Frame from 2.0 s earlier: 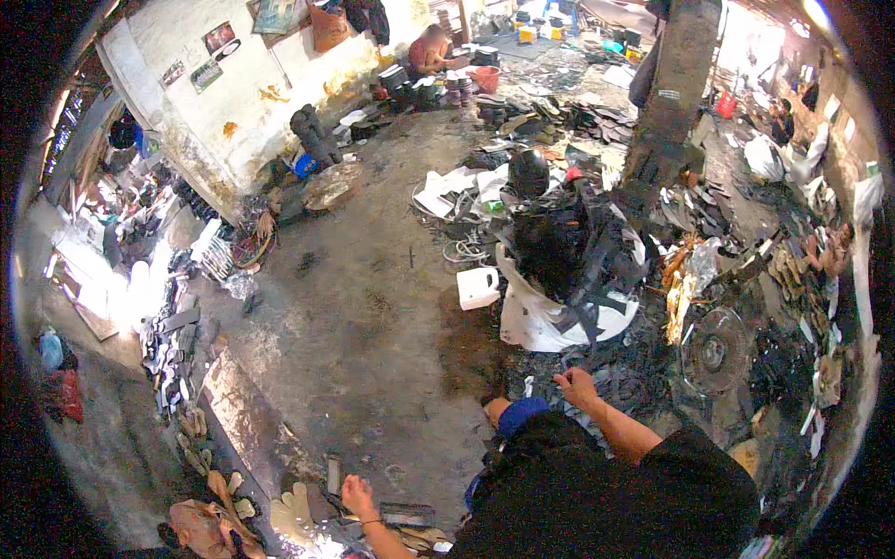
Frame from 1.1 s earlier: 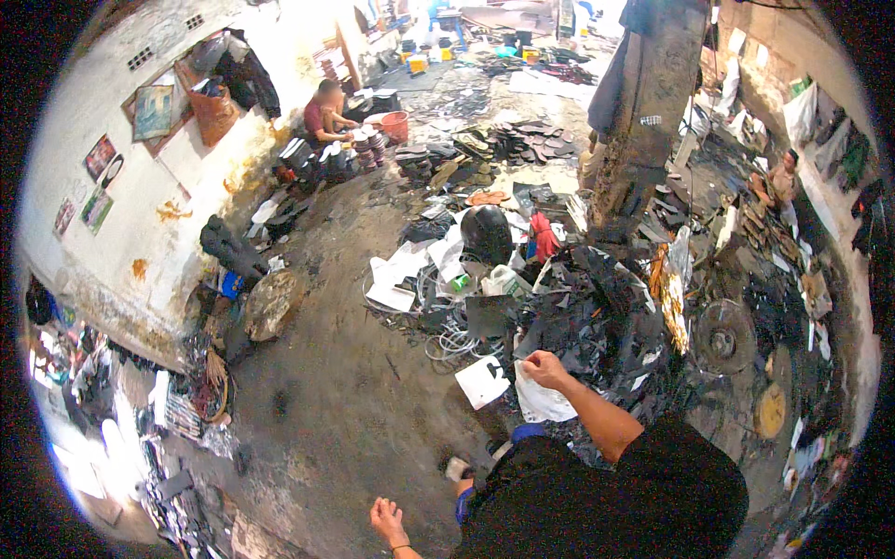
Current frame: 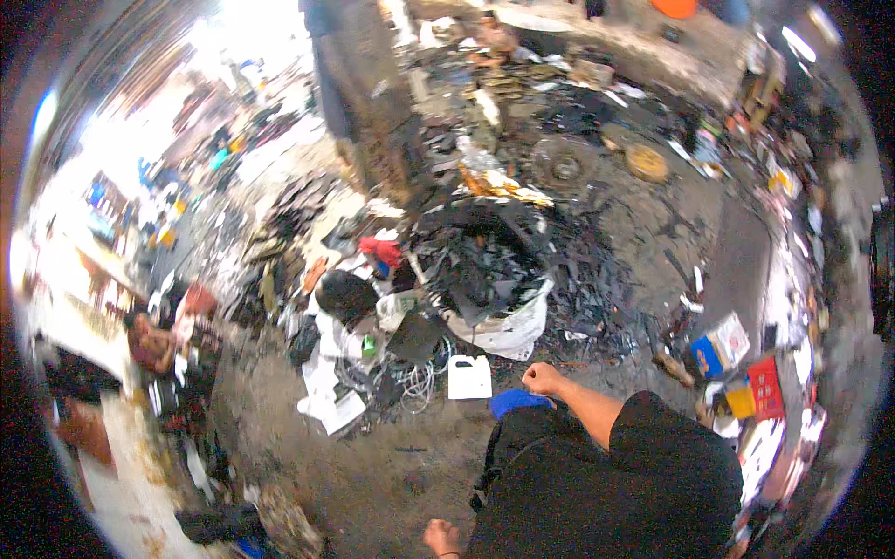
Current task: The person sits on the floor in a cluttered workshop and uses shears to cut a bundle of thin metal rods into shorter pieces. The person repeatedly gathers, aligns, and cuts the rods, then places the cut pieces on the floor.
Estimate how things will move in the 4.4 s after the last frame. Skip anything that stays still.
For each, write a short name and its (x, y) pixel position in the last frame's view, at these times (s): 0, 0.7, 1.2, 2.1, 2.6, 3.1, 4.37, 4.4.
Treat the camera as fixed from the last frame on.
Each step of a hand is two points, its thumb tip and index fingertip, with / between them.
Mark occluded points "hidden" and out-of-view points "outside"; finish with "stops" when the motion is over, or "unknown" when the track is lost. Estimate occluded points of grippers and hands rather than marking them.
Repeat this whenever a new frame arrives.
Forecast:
left hand: (435, 520)/(441, 525) (390, 497)/(390, 493) outside (543, 550)/(549, 547) (564, 464)/(563, 458) (662, 474)/(659, 471) (668, 420)/(664, 421) (662, 418)/(659, 419)
right hand: (524, 379)/(528, 384) (561, 412)/(565, 416) (473, 388)/(470, 385) (389, 497)/(390, 494) outside outside (660, 532)/(655, 533) (662, 530)/(656, 531)

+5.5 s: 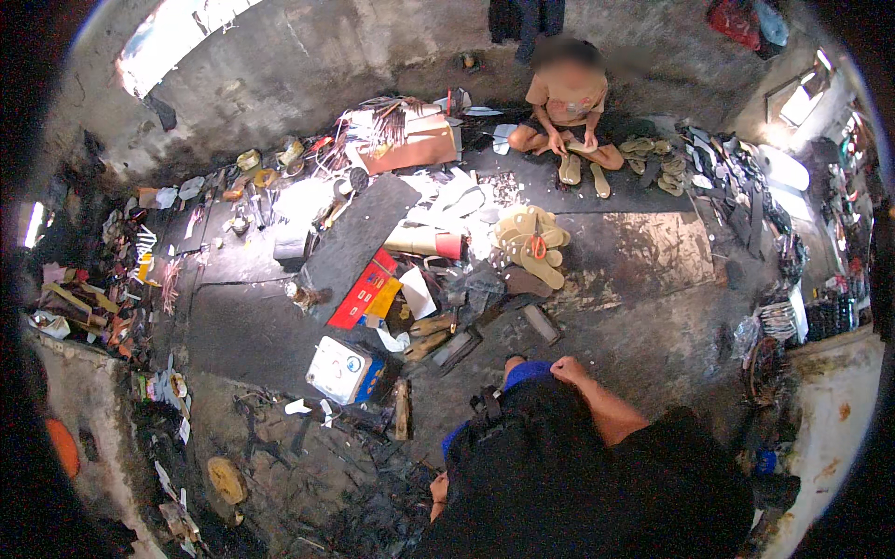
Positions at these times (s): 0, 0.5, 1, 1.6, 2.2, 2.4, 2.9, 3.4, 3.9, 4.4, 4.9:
red-handled shears: (537, 246) (537, 246) (537, 246) (547, 255) (427, 348) (340, 409) (357, 388) (188, 460) (161, 432) (145, 413) (130, 464)
left hand: (440, 467)/(444, 469) (414, 427)/(414, 425) (447, 436)/(445, 439) (489, 398)/(485, 408) (410, 449)/(415, 450) (376, 527)/(377, 526) (381, 529)/(385, 531) (260, 540)/(264, 539) (261, 523)/(265, 521) (181, 494)/(185, 495) (189, 495)/(193, 495)
right hand: (549, 370)/(553, 373) (541, 354)/(543, 356) (533, 307)/(538, 313) (543, 269)/(553, 261) (433, 350)/(447, 350) (352, 398)/(371, 400) (360, 386)/(376, 378) (201, 459)/(208, 455) (227, 414)/(235, 416) (152, 413)/(153, 409) (136, 465)/(137, 459)

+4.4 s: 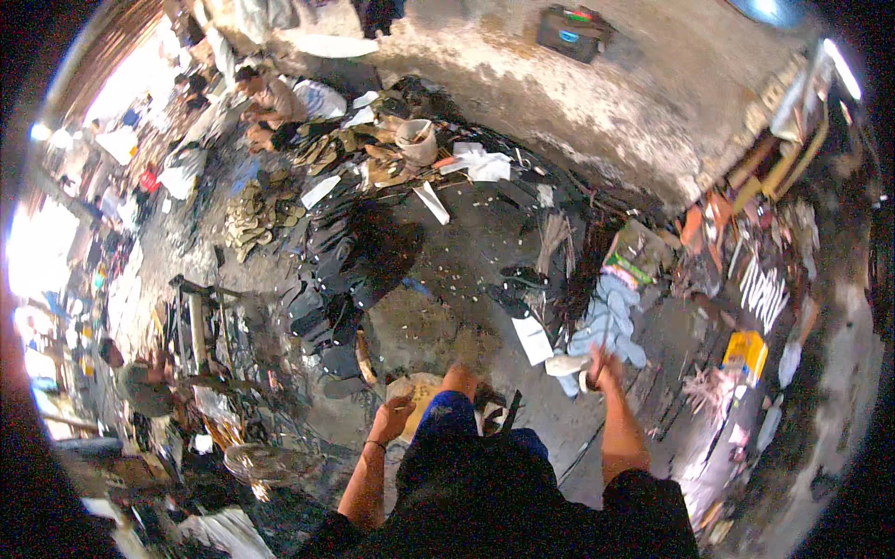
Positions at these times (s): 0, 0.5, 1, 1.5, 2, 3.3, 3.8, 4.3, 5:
red-handled shears: (598, 363) (521, 226) (419, 140) (378, 228) (429, 285) (432, 227) (429, 232) (390, 217) (392, 210)
bundle of thin silver strips: (555, 242) (555, 242) (555, 242) (555, 242) (546, 265) (421, 259) stops
left hand: (407, 405)/(406, 402) (412, 366)/(410, 371) (481, 289)/(481, 294) (536, 189)/(541, 190) (541, 263)/(552, 269) (415, 274)/(410, 271) (419, 274)/(409, 260) (407, 271)/(409, 274) (424, 257)/(424, 263)
right hand: (590, 359)/(596, 357) (512, 220)/(524, 232) (421, 148)/(423, 140) (383, 226)/(376, 220) (432, 286)/(423, 286) (427, 224)/(439, 225) (422, 235)/(433, 232) (395, 219)/(391, 211) (403, 251)/(401, 251)

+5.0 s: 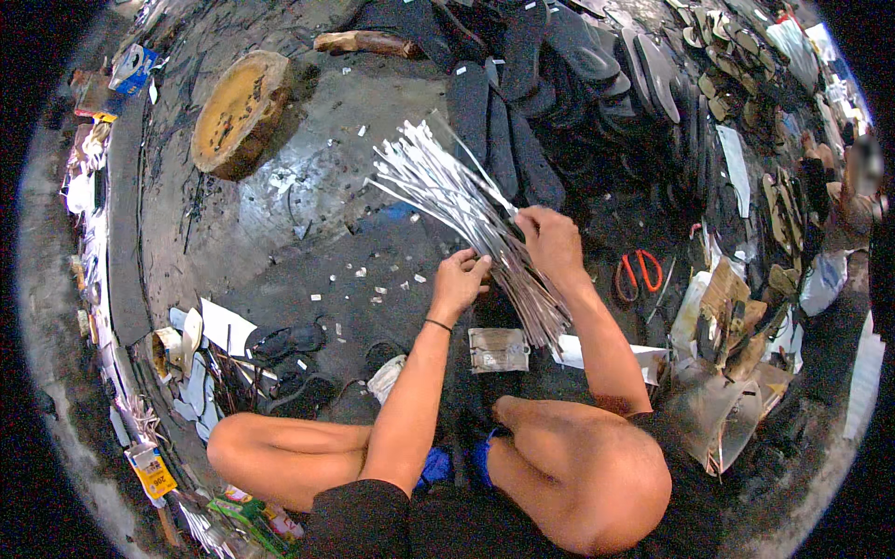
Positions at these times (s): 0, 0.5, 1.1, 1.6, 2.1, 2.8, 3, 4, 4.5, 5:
red-handled shears: (635, 271) (635, 271) (635, 271) (635, 271) (635, 271) (635, 271) (635, 271) (631, 262) (570, 313) (507, 312)
single silver strip: hidden (485, 229) (522, 256) (517, 314) (553, 269) (517, 333) (503, 318) (448, 259) (455, 250) (460, 292)
left hand: (480, 261)/(472, 252) (432, 158)/(442, 159) (413, 169)/(472, 185) (468, 255)/(479, 255) (317, 196)/(314, 185) (508, 253)/(507, 233) (476, 228)/(479, 214) (442, 266)/(444, 268) (447, 262)/(455, 260) (457, 300)/(462, 292)
right hand: (522, 221)/(526, 217) (528, 283)/(530, 284) (585, 312)/(581, 318) (531, 347)/(526, 344) (666, 318)/(666, 305) (521, 261)/(519, 252) (522, 290)/(518, 272) (627, 276)/(645, 256) (563, 297)/(552, 323) (541, 279)/(484, 327)

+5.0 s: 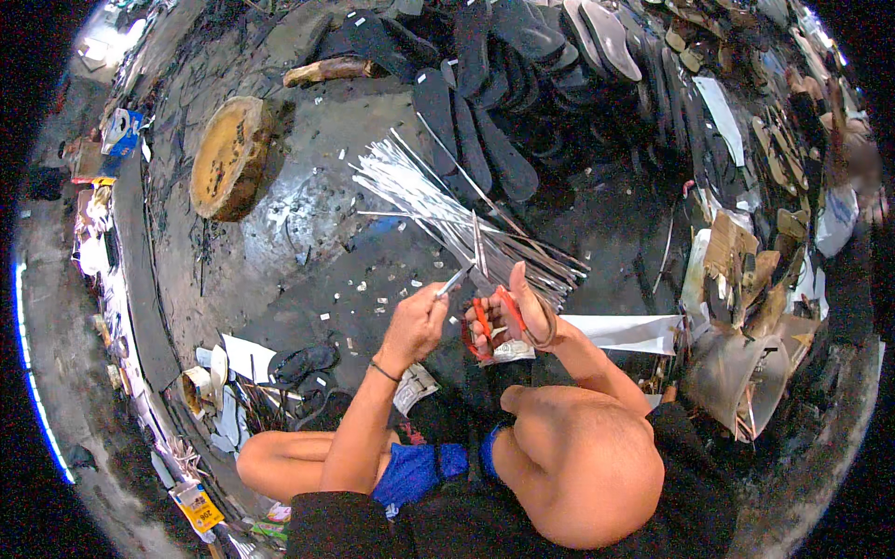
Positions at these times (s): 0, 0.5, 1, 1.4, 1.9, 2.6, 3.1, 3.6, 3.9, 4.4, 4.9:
red-handled shears: (491, 302) (568, 286) (623, 273) stops
bundle of thin silver strips: (459, 226) (459, 226) (460, 240) (457, 241) (445, 234) (433, 254) (452, 250) (435, 227) (442, 224) (389, 281) (186, 324)
single silver strip: (445, 289) (372, 323) (367, 337) stops
smaller bunch of silver strips: hidden hidden hidden hidden hidden hidden hidden (618, 94) hidden (489, 208) (497, 192)
left hand: (448, 298)/(453, 290) (376, 296)/(359, 287) (471, 244)/(475, 246) (486, 247)/(460, 246) (440, 209)/(472, 207) (446, 246)/(456, 244) (465, 248)/(463, 242) (457, 220)/(448, 223) (481, 221)/(453, 220) (388, 258)/(412, 238) (192, 286)/(216, 239)
right hand: (523, 264)/(478, 320) (590, 260)/(605, 239) (495, 240)/(501, 236) (580, 165)/(562, 170) (518, 254)/(519, 258) (465, 260)/(468, 263) (476, 254)/(478, 257) (679, 124)/(681, 88) unknown

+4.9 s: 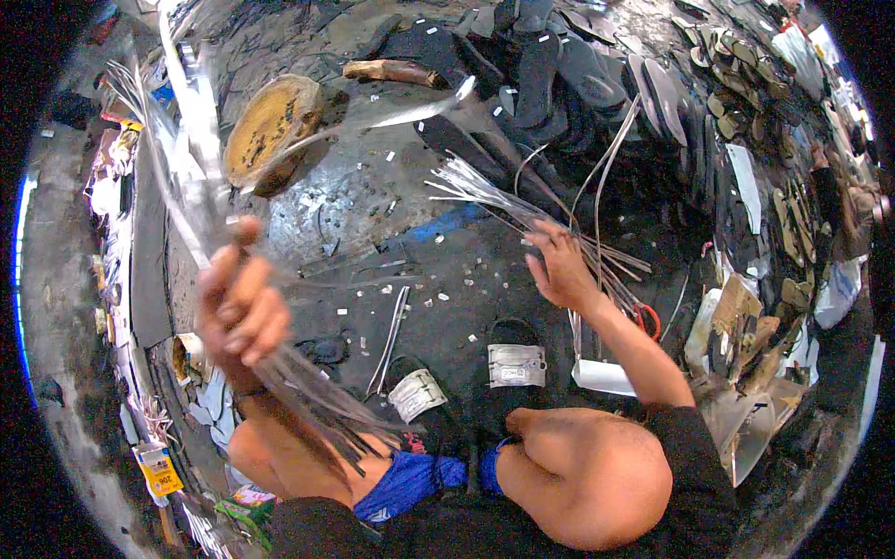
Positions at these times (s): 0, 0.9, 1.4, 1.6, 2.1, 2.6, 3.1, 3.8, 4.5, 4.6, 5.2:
bundle of thin silver strips: (231, 286) (348, 293) (297, 304) (171, 321) (116, 351) (416, 290) (300, 272) (161, 272) (296, 256) (427, 284) (445, 291)
few loose silver strips: hidden hidden hidden hidden hidden (453, 254) (433, 259) (375, 258) (574, 206) (516, 231) (501, 248)
left hand: (238, 249)/(278, 207) (353, 285)/(375, 284) (295, 344)/(322, 311) (162, 352)/(183, 293) (123, 353)/(140, 326) (425, 272)/(427, 275) (269, 241)/(317, 230) (123, 237)/(175, 201) (283, 235)/(298, 225) (415, 259)/(427, 256) (458, 286)/(455, 284)
right hand: (530, 262)/(527, 234) (538, 244)/(534, 219) (439, 194)/(455, 157) (472, 189)/(477, 189) (599, 157)/(606, 166) (466, 278)/(483, 257) (431, 265)/(451, 258) (388, 285)/(380, 296) (567, 228)/(561, 239) (509, 253)/(507, 264) (504, 276)/(498, 282)

